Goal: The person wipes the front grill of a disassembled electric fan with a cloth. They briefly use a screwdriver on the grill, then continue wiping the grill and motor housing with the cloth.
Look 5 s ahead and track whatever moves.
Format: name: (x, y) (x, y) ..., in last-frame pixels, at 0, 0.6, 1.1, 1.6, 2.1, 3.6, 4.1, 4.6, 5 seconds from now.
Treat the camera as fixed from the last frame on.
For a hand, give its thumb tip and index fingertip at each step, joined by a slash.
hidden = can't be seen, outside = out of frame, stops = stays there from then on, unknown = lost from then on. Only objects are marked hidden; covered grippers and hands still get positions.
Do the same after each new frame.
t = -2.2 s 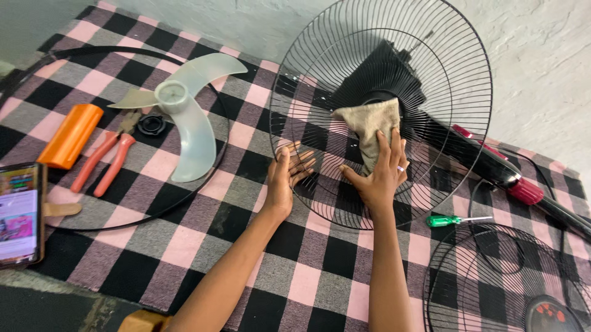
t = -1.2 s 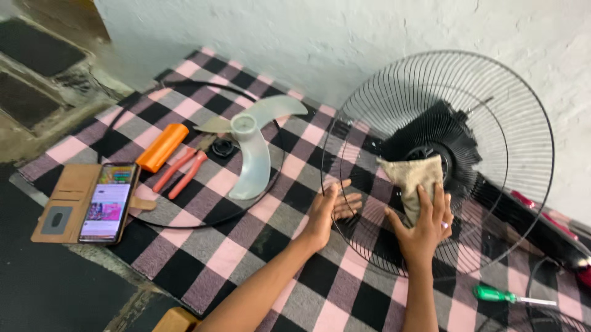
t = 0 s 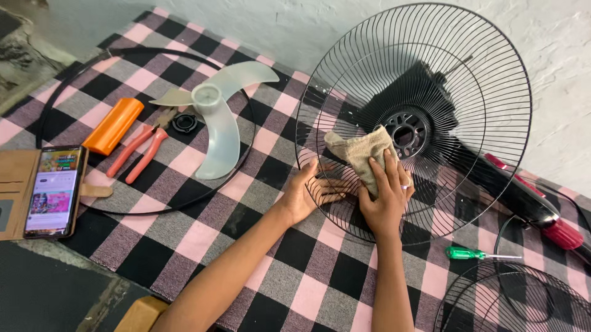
beige cloth: (366, 155) (324, 171) (366, 151) (413, 155) (406, 148) (318, 178) (306, 186) (313, 179) (399, 169)
black wire fan grill with open hub: (408, 131) (408, 133) (408, 134) (407, 133) (407, 133) (410, 139) (406, 141) (412, 147) (416, 147)
left hand: (312, 160)/(335, 170) (306, 157)/(327, 161) (317, 160)/(332, 162) (318, 161)/(331, 161) (315, 159)/(332, 163) (292, 156)/(326, 159) (280, 155)/(320, 156) (293, 154)/(326, 164) (301, 157)/(323, 160)
right hand: (362, 187)/(371, 162) (327, 197)/(327, 178) (361, 182)/(372, 158) (390, 177)/(404, 160) (388, 176)/(398, 166) (336, 198)/(327, 184) (305, 212)/(309, 205) (307, 197)/(314, 183) (399, 187)/(403, 181)

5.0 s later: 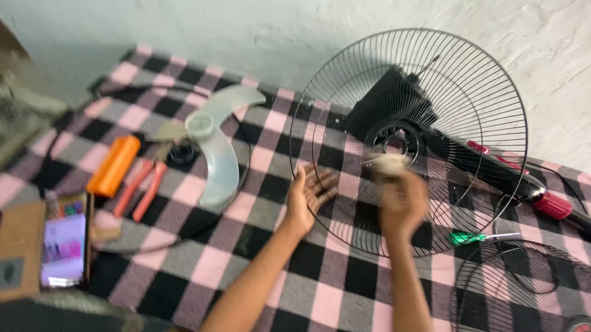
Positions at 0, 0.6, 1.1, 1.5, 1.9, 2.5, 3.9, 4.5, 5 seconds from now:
beige cloth: (389, 166) (396, 161) (436, 157) (451, 103) (403, 90) (424, 128) (403, 157) (387, 162) (367, 167)
black wire fan grill with open hub: (401, 144) (398, 149) (394, 150) (393, 140) (391, 127) (392, 133) (399, 133) (396, 130) (394, 134)
left hand: (296, 168)/(317, 168) (301, 167)/(318, 166) (299, 167)/(313, 161) (310, 169)/(314, 158) (322, 190)/(321, 164) (322, 185)/(321, 163) (323, 180)/(326, 173) (323, 176)/(325, 168) (325, 178)/(327, 174)
right hand: (391, 182)/(394, 177) (371, 188)/(388, 168) (421, 180)/(429, 165) (436, 118)/(446, 103) (379, 109)/(378, 97) (403, 156)/(406, 135) (379, 190)/(390, 168) (369, 187)/(389, 163) (341, 201)/(350, 178)

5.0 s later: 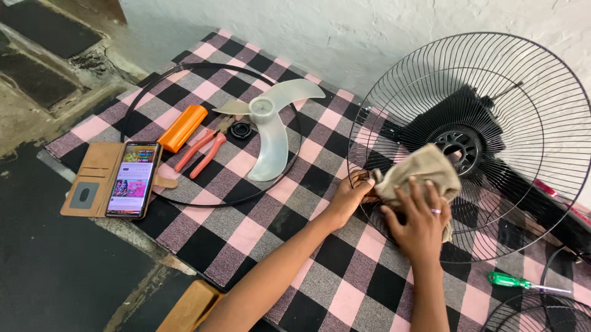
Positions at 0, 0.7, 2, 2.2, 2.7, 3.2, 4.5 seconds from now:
beige cloth: (421, 180) (450, 185) (431, 183) (429, 178) (423, 176) stops
left hand: (373, 182)/(375, 179) (375, 178)/(378, 177) (334, 191)/(335, 188) (214, 219)/(200, 201) (113, 171)/(116, 156) (303, 184)/(306, 169) (362, 179)/(352, 155)
right hand: (384, 208)/(399, 187) (414, 197)/(436, 175) (410, 205)/(410, 186) (406, 200)/(405, 183) (404, 198)/(401, 182) (407, 200)/(405, 184) (408, 203)/(406, 185)

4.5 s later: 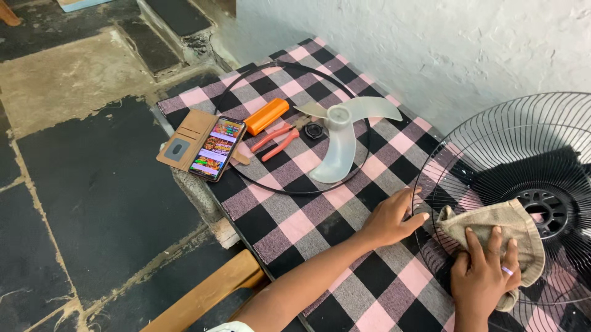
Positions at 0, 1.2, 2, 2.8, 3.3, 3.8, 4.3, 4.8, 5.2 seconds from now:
beige cloth: (494, 238) (525, 251) (515, 247) (503, 243) (561, 315) (534, 270) (508, 251) (508, 256) (508, 259)
black wire fan grill with open hub: (537, 212) (539, 213) (542, 212) (538, 205) outside (557, 236) (550, 223) stops
left hand: (424, 216)/(418, 189) (428, 219)/(410, 223) (427, 218)/(409, 225) (421, 216)/(404, 227) (462, 241)/(450, 239) (433, 227)/(425, 229) (434, 214)/(437, 212) (429, 216)/(434, 214) (430, 216)/(432, 210)
right hand: (467, 256)/(470, 237) (493, 256)/(518, 244) (484, 253)/(493, 239) (472, 247)/(485, 231) (457, 259)/(473, 240) (495, 269)/(511, 252) (477, 267)/(484, 242) (470, 257)/(489, 238) (464, 255)/(489, 237)

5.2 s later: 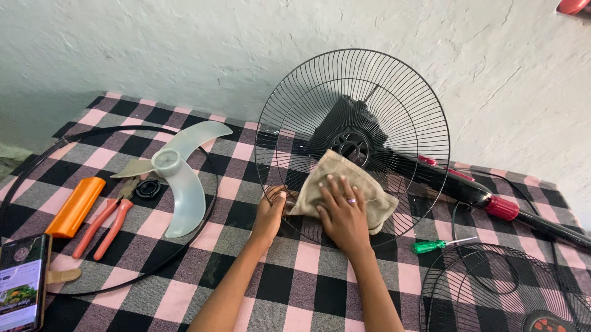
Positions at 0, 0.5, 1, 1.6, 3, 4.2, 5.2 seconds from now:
beige cloth: (344, 189) (339, 191) (327, 189) (312, 163) (320, 156) (311, 173) (308, 185)
black wire fan grill with open hub: (351, 148) (352, 147) (349, 148) (345, 137) (353, 145) (354, 144) (343, 148)
left hand: (283, 192)/(285, 185) (284, 193)/(287, 189) (276, 190)/(284, 188) (280, 193)/(288, 187) (285, 199)/(292, 189) (283, 187)/(288, 185) (275, 179)/(287, 185)
right hand: (319, 206)/(325, 182) (316, 209)/(318, 186) (301, 205)/(295, 181) (287, 176)/(289, 153) (327, 149)/(339, 127) (312, 185)/(313, 165) (308, 193)/(306, 180)

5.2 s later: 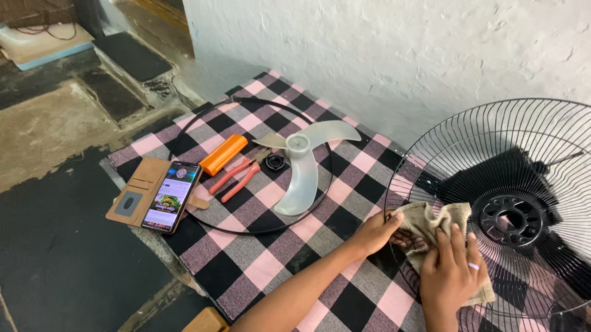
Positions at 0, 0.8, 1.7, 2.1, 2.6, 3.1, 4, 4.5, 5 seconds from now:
beige cloth: (440, 240) (430, 242) (439, 246) (432, 254) (453, 256) (451, 249) (450, 252) (457, 251) (532, 285)
black wire fan grill with open hub: (511, 219) (512, 219) (514, 220) (521, 223) (521, 228) (517, 223) (510, 223) (505, 219) (511, 220)
left hand: (404, 216)/(410, 226) (408, 217)/(412, 217) (401, 214)/(400, 228) (395, 213)/(402, 225) (402, 217)/(414, 228) (402, 217)/(410, 226) (402, 224)/(403, 221) (397, 225)/(400, 218) (399, 230)/(402, 220)
right hand: (437, 249)/(441, 234) (414, 243)/(421, 229) (428, 247)/(432, 233) (426, 251)/(428, 241) (430, 254)/(461, 234) (428, 250)/(458, 230) (425, 251)/(453, 232) (462, 271)/(486, 240) (518, 296)/(561, 291)

